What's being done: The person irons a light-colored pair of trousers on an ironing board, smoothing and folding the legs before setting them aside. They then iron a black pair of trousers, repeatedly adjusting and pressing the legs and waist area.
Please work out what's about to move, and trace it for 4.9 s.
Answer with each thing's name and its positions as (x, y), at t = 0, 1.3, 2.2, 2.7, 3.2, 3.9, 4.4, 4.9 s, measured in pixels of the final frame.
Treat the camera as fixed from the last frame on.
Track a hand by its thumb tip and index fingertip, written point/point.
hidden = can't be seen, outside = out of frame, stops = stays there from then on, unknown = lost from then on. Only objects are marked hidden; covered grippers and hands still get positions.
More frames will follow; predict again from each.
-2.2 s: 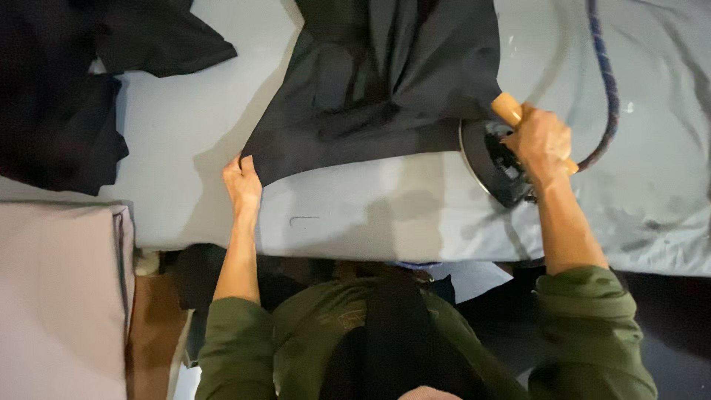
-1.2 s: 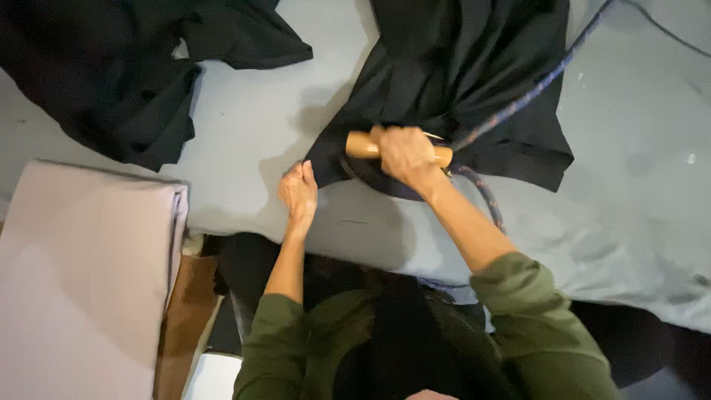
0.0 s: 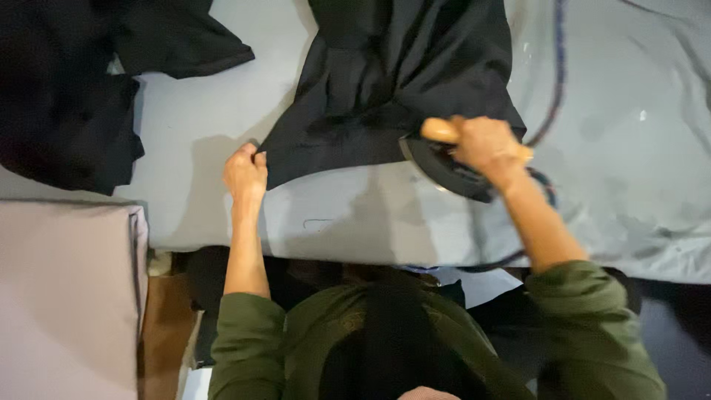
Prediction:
steam iron with wooden handle: (455, 159) (611, 175) (611, 175) (611, 175) (611, 175) (611, 175) (595, 172) (457, 175)
black garment: (400, 83) (414, 28) (441, 27) (433, 52) outside (390, 88) (400, 88) (367, 88)
left hand: (262, 151)/(255, 156) (397, 111)/(395, 95) (369, 61)/(352, 83) (370, 158)/(361, 152) unknown
right hand: (460, 144)/(459, 128) (412, 143)/(379, 102) outside outside outside (543, 182)/(523, 170) (610, 157)/(614, 138) (457, 160)/(445, 146)

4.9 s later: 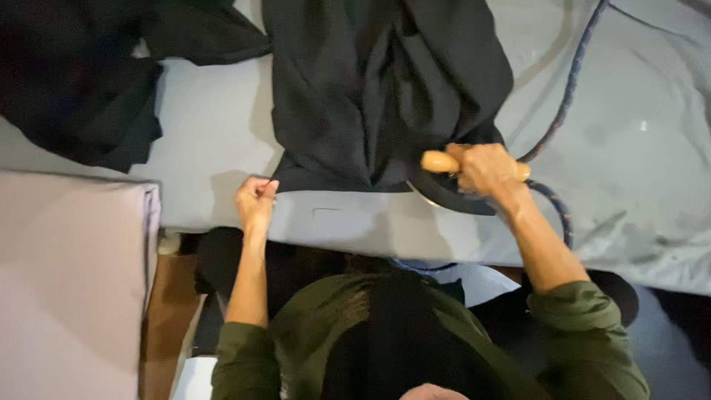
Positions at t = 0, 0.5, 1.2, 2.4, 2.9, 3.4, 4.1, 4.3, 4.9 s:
steam iron with wooden handle: (462, 181) (322, 192) (590, 180) (645, 191) stops
black garment: (383, 94) (384, 78) (384, 78) (360, 117) (350, 98) (255, 105) (257, 120) (260, 93) (252, 121)
left hand: (275, 178)/(271, 181) (221, 196)/(218, 192) (433, 135)/(415, 118) (331, 272)/(318, 246) (163, 107)/(170, 118) (175, 166)/(179, 182) (191, 158)/(197, 171) (118, 124)/(127, 127) (328, 195)/(315, 165)
right hand: (462, 168)/(450, 155) (316, 184)/(310, 173) (594, 168)/(599, 146) (404, 73)/(410, 38) (639, 19)/(650, 9) (572, 166)/(567, 160) (542, 167)/(546, 158) (594, 148)/(584, 140) (550, 202)/(554, 195)

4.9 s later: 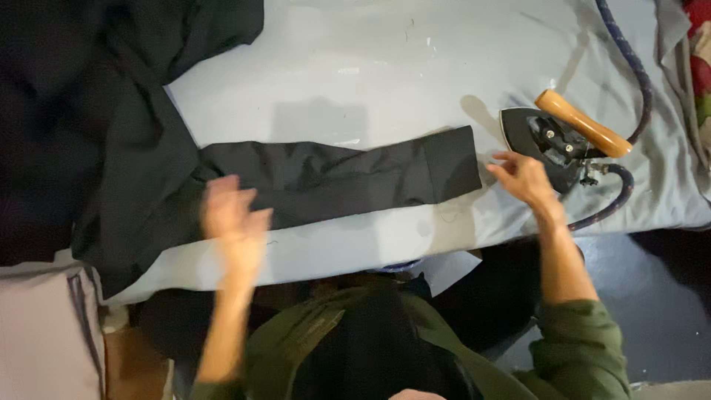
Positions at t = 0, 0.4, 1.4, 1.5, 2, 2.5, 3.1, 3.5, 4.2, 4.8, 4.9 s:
steam iron with wooden handle: (555, 144) (555, 144) (420, 160) (416, 162) (468, 96) (426, 53) (553, 102) stops
black garment: (161, 167) (161, 167) (161, 167) (161, 167) (178, 160) (177, 146) (162, 142) (162, 142) (158, 143) (168, 160) (168, 160)
left hand: (265, 217)/(238, 191) (430, 170)/(424, 138) (351, 167)/(332, 119) (337, 201)/(325, 139) (310, 119)/(305, 110) (316, 134)/(295, 107) (236, 217)/(211, 201) (231, 220)/(209, 205) (197, 182)/(196, 178) (240, 230)/(228, 221) (258, 227)/(240, 211)
right hand: (494, 166)/(497, 157) (502, 130)/(492, 134) (399, 154)/(391, 144) (394, 155)/(387, 145) (475, 99)/(470, 85) (426, 61)/(421, 49) (574, 118)/(588, 120) (579, 142)/(604, 144) (458, 89)/(467, 85) (519, 135)/(512, 136) (497, 109)/(494, 114)

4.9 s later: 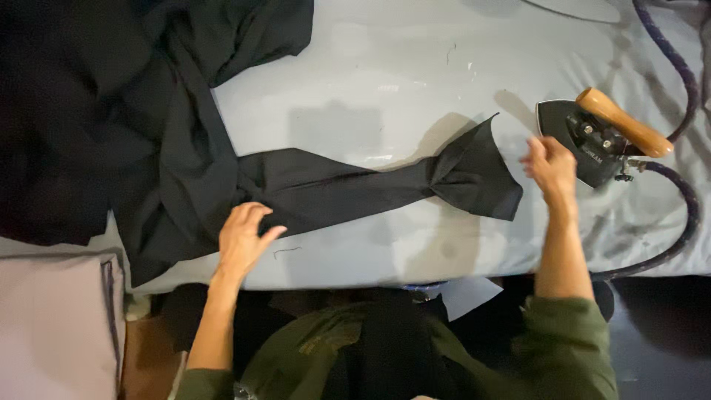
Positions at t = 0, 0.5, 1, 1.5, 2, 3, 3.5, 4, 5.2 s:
steam iron with wooden handle: (590, 138) (590, 138) (590, 138) (590, 138) (590, 138) (451, 167) (333, 179) (279, 186) (624, 185)
left hand: (282, 232)/(267, 214) (271, 234)/(267, 231) (282, 228)/(273, 221) (316, 213)/(297, 182) (330, 211)/(306, 170) (295, 208)/(264, 167) (204, 186)/(221, 150) (181, 219)/(208, 174) (168, 228)/(151, 249)
right hand: (532, 138)/(528, 142) (587, 144)/(587, 133) (508, 157)/(509, 124) (522, 133)/(535, 129) (592, 134)/(612, 103) (458, 149)/(453, 138) (350, 165)/(340, 154) (294, 172)/(284, 161) (519, 159)/(530, 161)

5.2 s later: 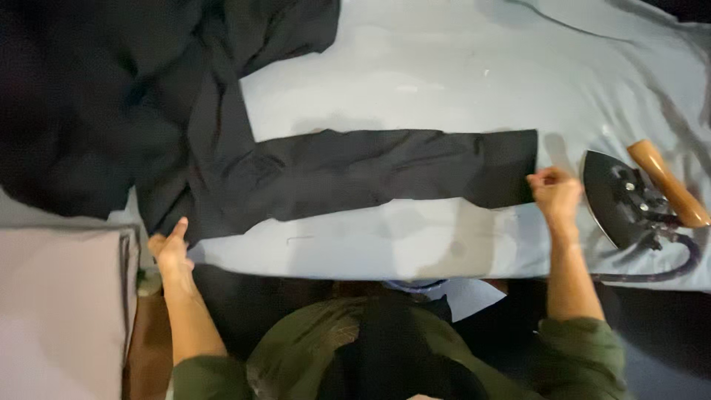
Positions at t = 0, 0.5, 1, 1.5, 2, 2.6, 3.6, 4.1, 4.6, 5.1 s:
steam iron with wooden handle: (639, 198) (639, 198) (639, 198) (639, 198) (639, 198) (639, 198) (639, 198) (639, 198) (628, 204) (572, 195)
black garment: (228, 139) (221, 127) (221, 123) (287, 45) (263, 121) (265, 135) (240, 129) (244, 133) (246, 124) (246, 124)
left hand: (182, 214)/(163, 233) (144, 195)/(139, 185) (99, 147)/(92, 159) unknown
right hand: (530, 170)/(540, 173) (579, 147)/(567, 138) (588, 129)/(587, 134) (651, 104)/(640, 108) (561, 164)/(562, 171) (569, 164)/(572, 161) (525, 185)/(541, 180) (531, 177)/(545, 186) (633, 197)/(645, 162) (589, 192)/(606, 171)

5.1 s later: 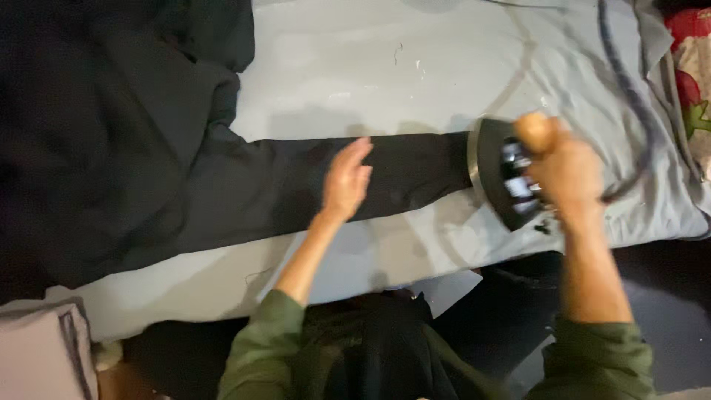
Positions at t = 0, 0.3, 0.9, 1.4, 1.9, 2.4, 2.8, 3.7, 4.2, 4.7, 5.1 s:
steam iron with wooden handle: (515, 170) (471, 172) (419, 154) (230, 140) (311, 156) (484, 157) (473, 164) (304, 203) (245, 204) (114, 235) (188, 186)
black garment: (178, 161) (178, 161) (178, 161) (178, 161) (178, 161) (178, 161) (178, 161) (186, 155) (153, 159) (173, 145) (163, 143)
left hand: (366, 171)/(366, 150) (256, 172)/(246, 145) (258, 172)/(244, 143) (222, 227)/(182, 219) (170, 234)/(155, 222) (175, 231)/(184, 249) (172, 233)/(165, 243) (111, 257)/(84, 260) (36, 251)/(44, 251) (44, 284)/(18, 282) (113, 255)/(112, 250)
right hand: (538, 158)/(550, 134) (482, 156)/(490, 138) (430, 141)/(419, 125) (233, 124)/(219, 109) (316, 131)/(305, 114) (500, 124)/(505, 114) (493, 143)/(488, 126) (321, 184)/(310, 176) (280, 183)/(263, 169) (149, 229)/(128, 215) (214, 160)/(204, 146)

